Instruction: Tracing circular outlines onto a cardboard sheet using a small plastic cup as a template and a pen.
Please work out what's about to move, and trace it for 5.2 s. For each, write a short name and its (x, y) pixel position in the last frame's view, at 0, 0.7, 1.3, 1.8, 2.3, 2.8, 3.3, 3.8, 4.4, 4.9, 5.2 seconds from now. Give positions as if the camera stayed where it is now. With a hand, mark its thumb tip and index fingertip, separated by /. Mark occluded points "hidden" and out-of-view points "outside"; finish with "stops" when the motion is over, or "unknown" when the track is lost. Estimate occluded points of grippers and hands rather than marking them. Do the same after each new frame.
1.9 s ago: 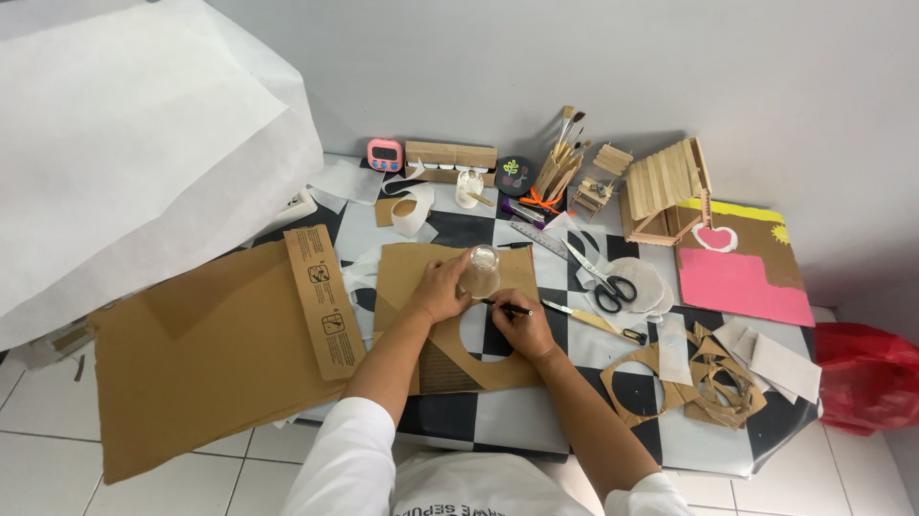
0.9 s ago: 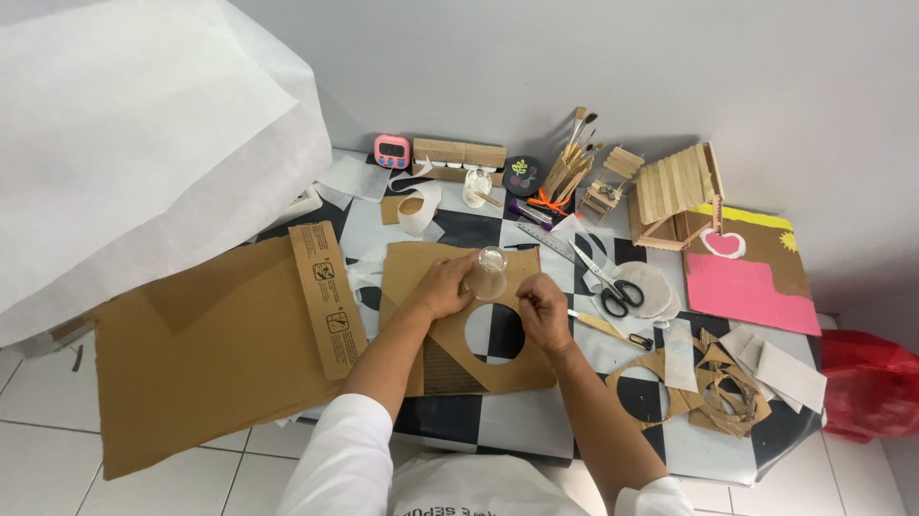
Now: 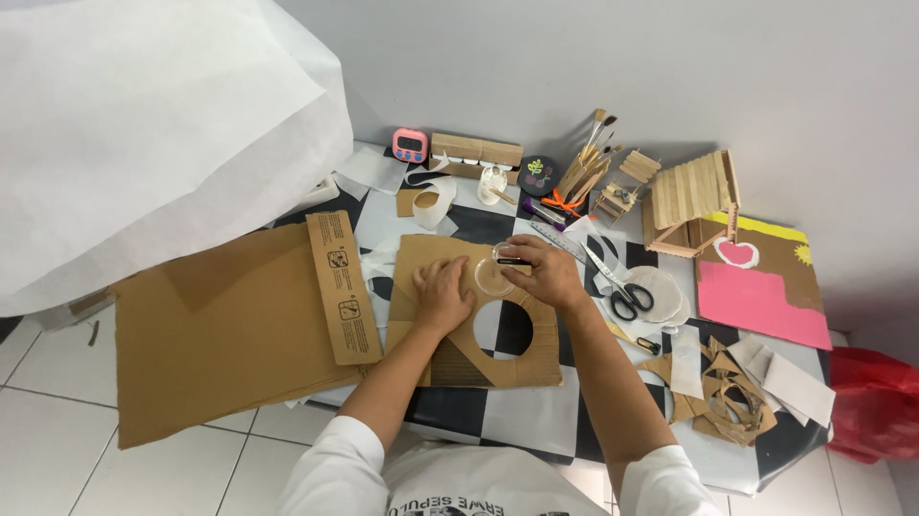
black pen: (514, 262) (515, 262) (515, 264) (516, 263) (519, 257) (537, 308) (474, 318) (476, 319) (481, 319) (504, 318) (567, 240)
left hand: (468, 292)/(467, 258) (473, 301)/(479, 298) (472, 301)/(478, 298) (509, 292)/(477, 246) (502, 274)/(509, 253) (505, 263)/(508, 257) stops
right hand: (505, 270)/(501, 252) (504, 272)/(501, 255) (504, 270)/(501, 253) (504, 270)/(502, 253) (505, 271)/(511, 254) (521, 306)/(521, 302) (472, 311)/(468, 312) (475, 316)/(472, 319) (478, 314)/(475, 315) (495, 311)/(494, 309) (569, 233)/(576, 223)

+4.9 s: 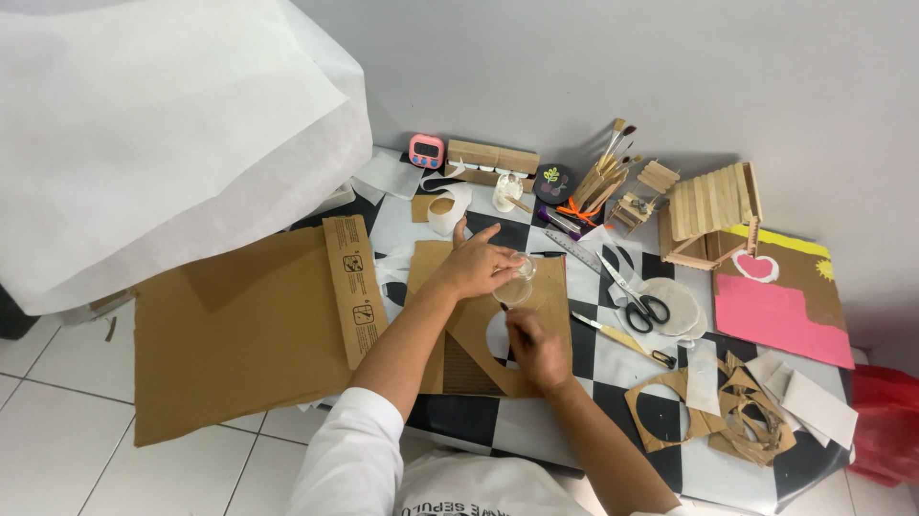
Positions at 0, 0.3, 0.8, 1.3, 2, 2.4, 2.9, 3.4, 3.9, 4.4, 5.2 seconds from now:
clear plastic cup: (515, 280) (515, 281) (516, 277) (517, 282) (520, 280) (520, 280) (520, 280) (518, 282) (514, 271) (471, 264) (552, 294)
black pen: (517, 327) (582, 250) (508, 223) (499, 232) (501, 226) (513, 225) (529, 228) (556, 253) (570, 280) (586, 287) (583, 297)
left hand: (515, 274)/(522, 265) (517, 275)/(520, 267) (518, 276)/(520, 272) (518, 276)/(521, 270) (519, 276)/(521, 271) (517, 276)/(523, 269) (515, 276)/(522, 269) (513, 275)/(520, 270) (521, 281)/(506, 244) (477, 264)/(443, 240) (495, 284)/(498, 253)
right hand: (507, 320)/(507, 318) (584, 243)/(591, 234) (500, 235)/(494, 229) (489, 248)/(482, 241) (494, 242)/(485, 234) (504, 236)/(496, 227) (521, 235)/(514, 227) (551, 254)/(546, 245) (563, 289)/(562, 283) (575, 298)/(573, 288) (570, 318)/(571, 293)

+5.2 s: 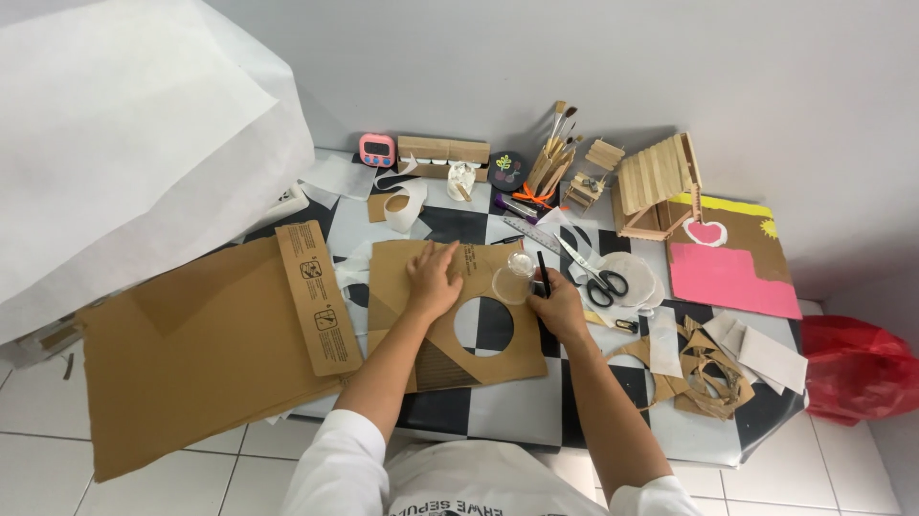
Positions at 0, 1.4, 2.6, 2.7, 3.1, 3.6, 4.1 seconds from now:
clear plastic cup: (514, 278) (427, 249) stops
black pen: (544, 277) (526, 297) (516, 245) (503, 240) (497, 248) (486, 255) (487, 254)
left hand: (457, 274)/(457, 243) (435, 270)/(404, 225) stops
right hand: (534, 299)/(532, 275) (538, 263)/(512, 274) (506, 240)/(505, 239) (492, 235)/(493, 235) (478, 251)/(484, 248) (466, 259)/(473, 255) (472, 257)/(477, 254)

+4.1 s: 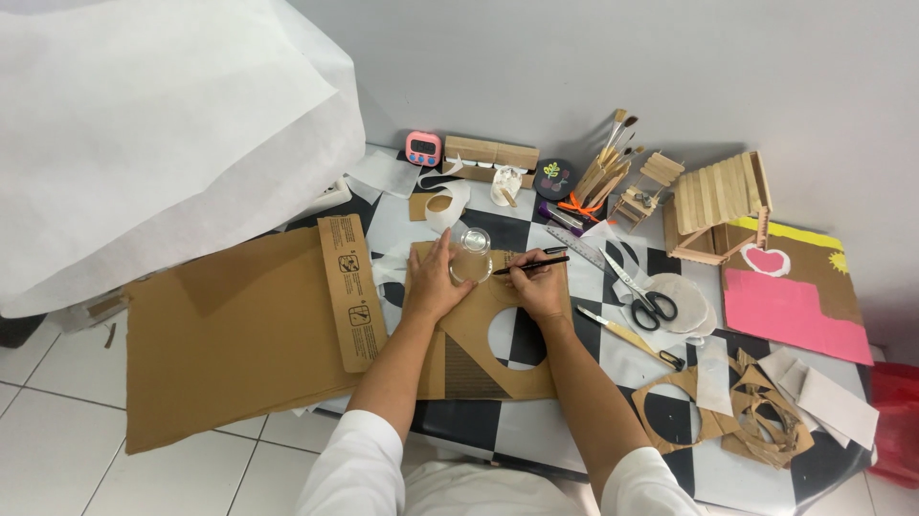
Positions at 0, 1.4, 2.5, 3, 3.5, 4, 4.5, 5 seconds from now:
black pen: (530, 265) (521, 242) (525, 281) (518, 285) (526, 277) (514, 286) (514, 286) (498, 289)
left hand: (474, 284)/(448, 228) (475, 283)/(450, 231) (472, 283)/(459, 241) (471, 282)/(459, 242) (471, 282)/(458, 242) (472, 281)/(459, 243) (470, 284)/(457, 246) (465, 284)/(455, 251)
right hand: (514, 267)/(519, 264) (499, 246)/(504, 240) (508, 280)/(511, 278) (499, 286)/(503, 283) (509, 274)/(512, 272) (497, 286)/(500, 283) (496, 285)/(499, 283) (483, 287)/(483, 286)

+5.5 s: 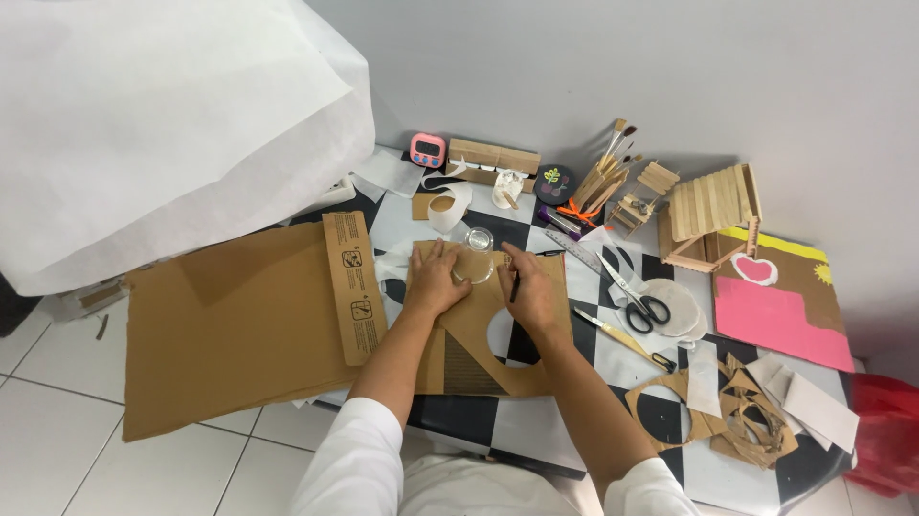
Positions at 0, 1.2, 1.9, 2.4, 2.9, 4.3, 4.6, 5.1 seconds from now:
black pen: (515, 284) (535, 295) (534, 299) (533, 300) (533, 300) (495, 303) (478, 301) (491, 308)
left hand: (468, 284)/(459, 250) (477, 260)/(490, 241) (475, 256)/(488, 240) (478, 267)/(490, 239) (477, 266)/(489, 239) (481, 264)/(489, 238) stops
right hand: (504, 268)/(503, 249) (520, 268)/(510, 273) (517, 289)/(522, 290) (516, 289)/(521, 291) (515, 288)/(520, 290) (477, 299)/(479, 296) (464, 294)/(462, 293) (484, 301)/(479, 305)

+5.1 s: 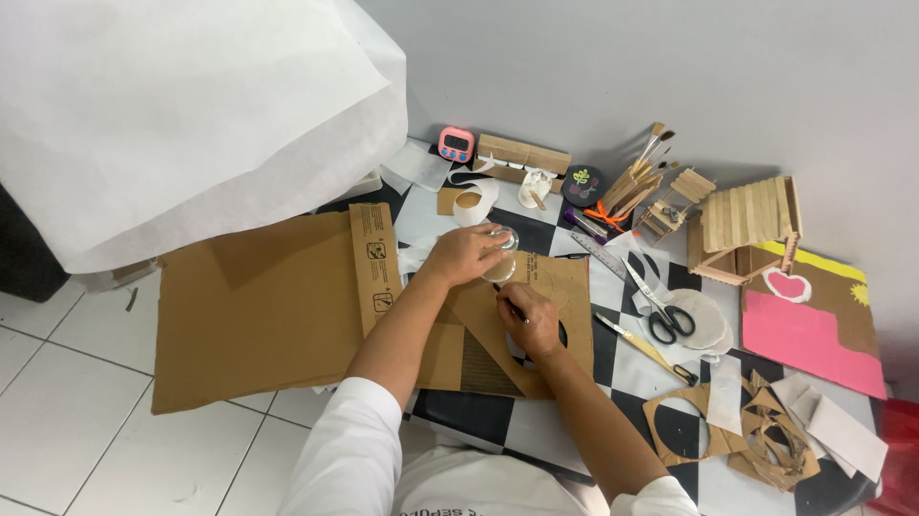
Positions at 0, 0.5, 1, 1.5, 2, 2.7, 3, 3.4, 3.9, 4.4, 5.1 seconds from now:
black pen: (510, 304) (491, 293) (491, 298) (533, 286) (471, 302) (461, 299) (470, 307) (572, 253) (513, 203) (490, 202) (483, 204)
right hand: (502, 296)/(498, 300) (476, 282)/(474, 281) (487, 291)/(486, 295) (514, 283)/(518, 278) (472, 285)/(468, 285) (470, 283)/(463, 281) (477, 295)/(471, 299) (552, 246)/(556, 244) (490, 219)/(492, 210) (475, 230)/(472, 220) (479, 236)/(474, 226)

